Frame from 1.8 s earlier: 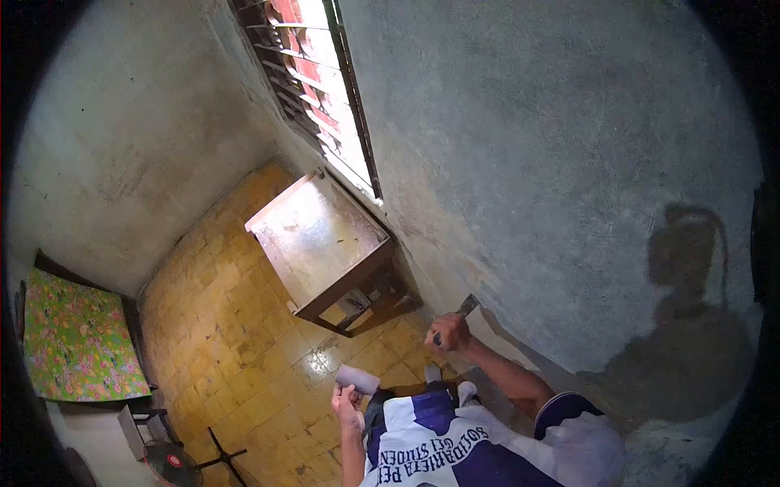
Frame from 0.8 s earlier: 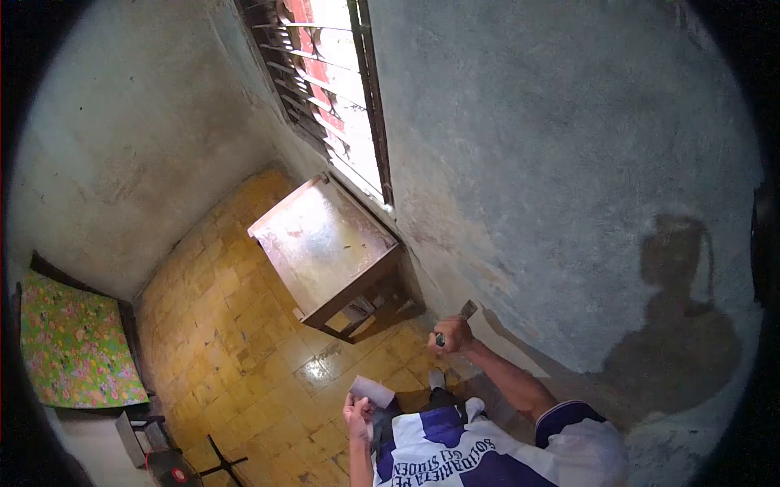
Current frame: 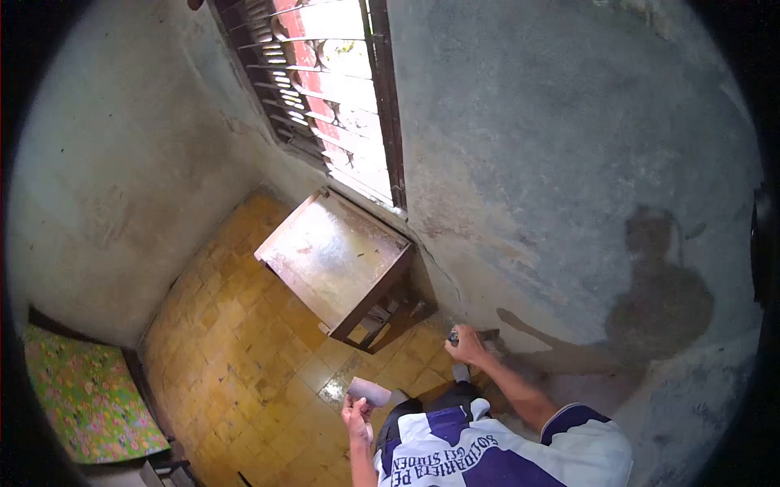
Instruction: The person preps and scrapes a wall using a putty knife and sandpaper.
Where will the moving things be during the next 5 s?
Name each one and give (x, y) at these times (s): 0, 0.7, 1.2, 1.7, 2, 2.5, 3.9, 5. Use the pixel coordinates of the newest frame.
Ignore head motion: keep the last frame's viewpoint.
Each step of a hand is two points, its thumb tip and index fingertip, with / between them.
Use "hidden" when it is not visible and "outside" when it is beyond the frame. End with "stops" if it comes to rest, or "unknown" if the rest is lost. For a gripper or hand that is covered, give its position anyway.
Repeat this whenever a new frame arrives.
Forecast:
metal putty knife: (470, 337) (484, 360) (480, 281) (472, 276) (448, 310) (478, 367) (505, 309) (491, 302)
folded piece of sandpaper: (369, 392) (369, 365) (356, 340) (354, 356) (354, 362) (363, 379) (422, 396) (408, 399)
left hand: (364, 399)/(356, 391) (362, 371)/(360, 361) (349, 344)/(346, 333) (348, 358)/(343, 350) (347, 366)/(343, 356) (357, 382)/(353, 375) (418, 401)/(410, 394) (403, 404)/(400, 399)
right hand: (447, 339)/(455, 334) (467, 357)/(475, 349) (450, 291)/(462, 293) (446, 288)/(457, 289) (424, 316)/(430, 312) (465, 363)/(475, 359) (481, 322)/(493, 321) (468, 317)/(472, 314)

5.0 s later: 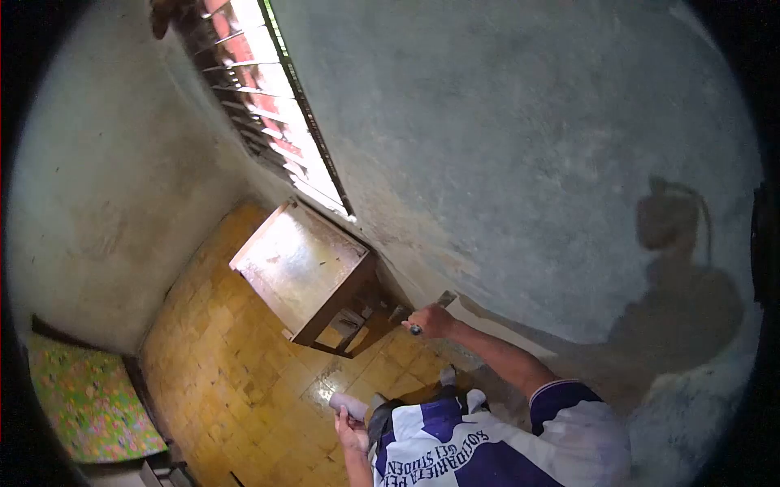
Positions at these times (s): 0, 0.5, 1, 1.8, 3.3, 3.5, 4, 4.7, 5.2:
metal putty knife: (433, 313) (488, 389) (530, 451) (562, 444) (500, 395) (501, 383) (506, 360) (506, 378) (488, 390)
folded piece of sandpaper: (349, 405) (337, 362) (385, 293) (528, 363) (351, 363) (356, 362) (373, 380) (374, 374) (351, 379)
left hand: (343, 410)/(342, 405) (336, 363)/(336, 360) (392, 300)/(394, 289) (531, 359)/(530, 353) (344, 363)/(344, 360) (349, 364)/(348, 359) (365, 384)/(364, 377) (366, 378)/(364, 373) (343, 383)/(343, 377)
right hand: (407, 328)/(413, 325) (479, 390)/(489, 386) (531, 454)/(535, 456) (558, 456)/(569, 455) (494, 398)/(491, 397) (503, 384)/(493, 387) (507, 359)/(501, 361) (499, 380)/(506, 376) (476, 394)/(486, 387)

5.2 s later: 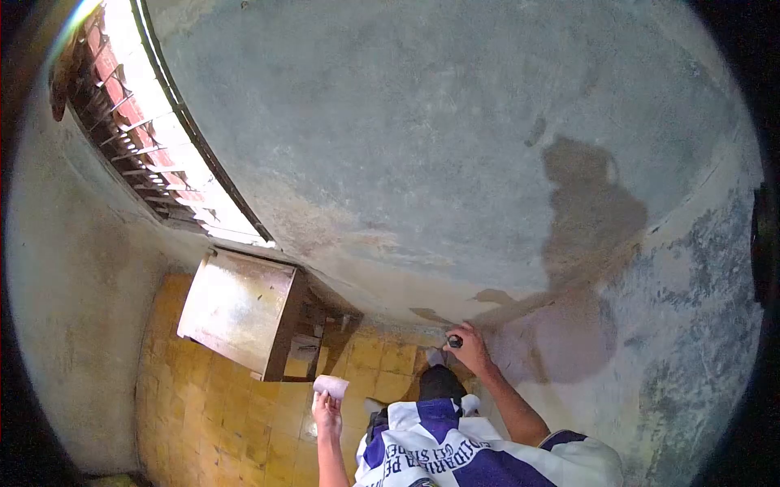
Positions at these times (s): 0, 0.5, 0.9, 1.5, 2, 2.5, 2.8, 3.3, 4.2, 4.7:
metal putty knife: (456, 338) (460, 329) (450, 301) (448, 300) (443, 312) (441, 304) (428, 311) (410, 293) (365, 362) (320, 302)
folded piece of sandpaper: (330, 386) (355, 384) (382, 385) (397, 387) (382, 377) (373, 384) (375, 390) (380, 400) (292, 411) (273, 393)
left hand: (325, 392)/(322, 388) (351, 390)/(347, 385) (381, 392)/(371, 388) (397, 395)/(387, 393) (381, 384)/(370, 381) (373, 392)/(361, 388) (376, 397)/(364, 395) (380, 409)/(368, 407) (289, 419)/(280, 416) (269, 400)/(262, 400)
right hand: (447, 346)/(452, 336) (448, 335)/(455, 333) (441, 327)/(444, 321) (440, 330)/(434, 329) (440, 336)/(429, 335) (433, 327)/(429, 325) (417, 336)/(419, 332) (400, 313)/(397, 310) (358, 371)/(360, 364) (308, 323)/(321, 319)

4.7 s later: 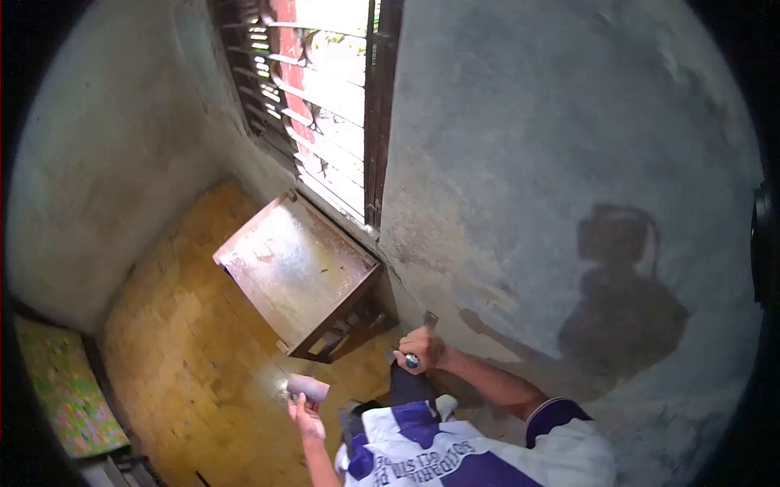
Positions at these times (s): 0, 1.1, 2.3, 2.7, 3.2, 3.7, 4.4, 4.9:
metal putty knife: (422, 338) (416, 303) (441, 312) (414, 370) (443, 372) (435, 335) (447, 314) (451, 331)
folded piece of sandpaper: (307, 388) (320, 369) (312, 377) (307, 393) (308, 407) (333, 402) (333, 403) (302, 417)
left hand: (300, 396)/(288, 387) (313, 377)/(303, 370) (306, 384)/(301, 375) (301, 401)/(295, 390) (301, 413)/(295, 403) (329, 410)/(321, 401) (328, 412)/(320, 402) (300, 426)/(290, 416)
right hand: (398, 354)/(413, 355) (392, 314)/(405, 316) (414, 327)/(425, 328) (408, 373)/(410, 364) (413, 383)/(428, 383) (410, 352)/(416, 351) (420, 322)/(425, 322) (427, 341)/(429, 338)

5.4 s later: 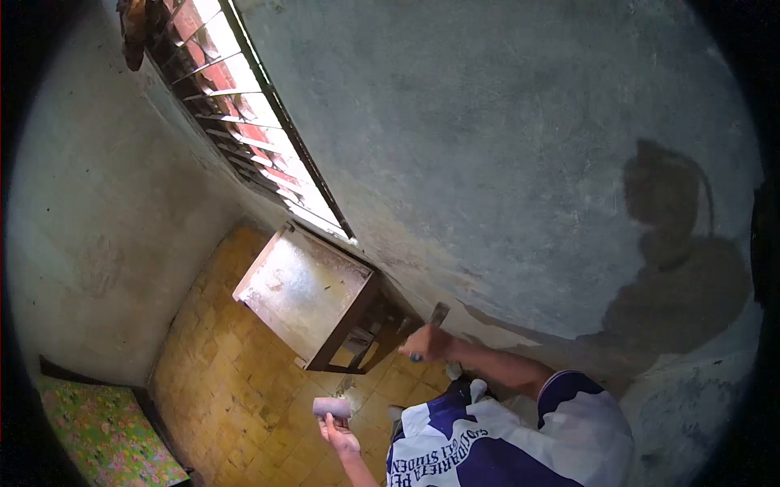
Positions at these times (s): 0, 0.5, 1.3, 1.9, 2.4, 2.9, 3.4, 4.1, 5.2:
metal putty knife: (429, 332) (435, 318) (418, 311) (407, 322) (428, 359) (423, 384) (396, 330) (402, 296) (437, 381)
folded piece of sandpaper: (331, 407) (345, 411) (361, 429) (352, 432) (317, 446) (294, 420) (300, 402) (304, 385) (293, 412)
left hand: (328, 415)/(321, 408) (344, 418)/(336, 411) (360, 436)/(350, 431) (348, 440)/(341, 434) (313, 453)/(307, 448) (289, 425)/(287, 418) (295, 408)/(292, 402) (301, 392)/(297, 385) (286, 418)/(287, 411)
right hand: (410, 344)/(406, 343) (413, 341)/(417, 339) (398, 331)/(394, 328) (387, 340)/(387, 338) (407, 363)/(411, 355) (411, 394)/(421, 388) (371, 344)/(383, 345) (379, 300)/(390, 303) (424, 383)/(431, 373)

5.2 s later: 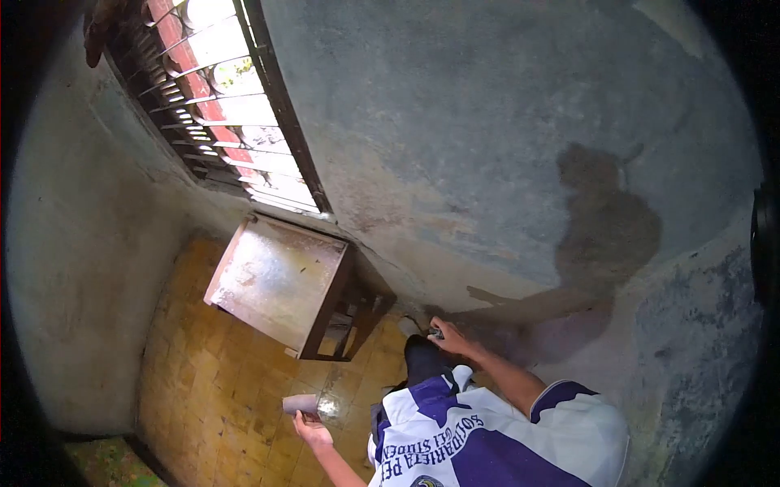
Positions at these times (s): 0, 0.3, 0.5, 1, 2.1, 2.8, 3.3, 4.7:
metal putty knife: (440, 334) (454, 322) (444, 299) (447, 287) (438, 281) (420, 267) (411, 267) (533, 367)
folded piece of sandpaper: (301, 404) (314, 409) (326, 422) (393, 429) (417, 424) (409, 422) (397, 420) (489, 313)
left hand: (296, 413)/(294, 406) (312, 417)/(309, 410) (325, 430)/(319, 425) (395, 438)/(386, 435) (419, 432)/(405, 432) (412, 429)/(400, 429) (399, 429)/(388, 425) (479, 321)/(492, 313)
right hand: (428, 338)/(431, 327) (440, 326)/(449, 325) (421, 309)/(432, 304) (436, 304)/(437, 300) (425, 300)/(430, 294) (407, 289)/(408, 285) (396, 289)/(396, 283) (523, 367)/(530, 370)

